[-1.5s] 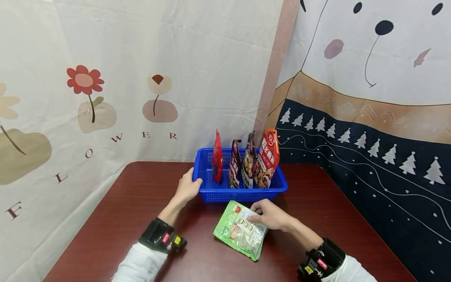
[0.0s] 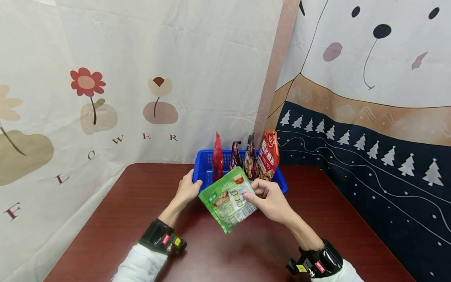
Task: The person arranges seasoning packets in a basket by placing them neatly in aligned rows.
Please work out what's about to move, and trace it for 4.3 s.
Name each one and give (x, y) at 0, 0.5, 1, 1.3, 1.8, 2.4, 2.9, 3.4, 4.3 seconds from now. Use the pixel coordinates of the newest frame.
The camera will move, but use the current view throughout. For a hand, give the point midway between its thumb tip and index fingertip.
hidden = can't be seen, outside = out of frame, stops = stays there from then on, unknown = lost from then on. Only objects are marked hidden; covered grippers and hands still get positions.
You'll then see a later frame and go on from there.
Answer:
green seasoning packet: (228, 200) (226, 169) (232, 153) (232, 153) (230, 154) (228, 156) (228, 156) (223, 151) (226, 156)
left hand: (200, 176) (197, 173) (195, 153) (210, 155) (224, 164) (223, 166) (223, 165) (217, 161) (216, 165)
right hand: (246, 198) (244, 172) (247, 159) (247, 159) (245, 160) (243, 161) (243, 161) (245, 152) (241, 156)

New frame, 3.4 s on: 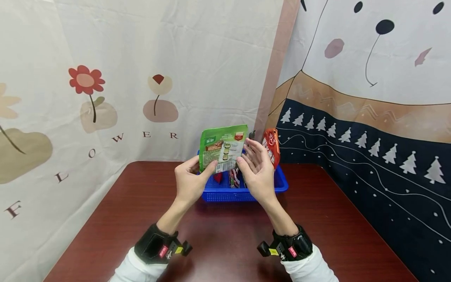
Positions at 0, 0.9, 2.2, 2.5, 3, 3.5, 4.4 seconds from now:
green seasoning packet: (223, 149) (226, 155) (228, 159) (234, 153) (243, 151) (241, 148) (235, 147)
left hand: (217, 159) (215, 163) (223, 170) (225, 171) (205, 154) (197, 167) (201, 175)
right hand: (245, 150) (240, 154) (239, 160) (243, 157) (251, 156) (249, 155) (241, 153)

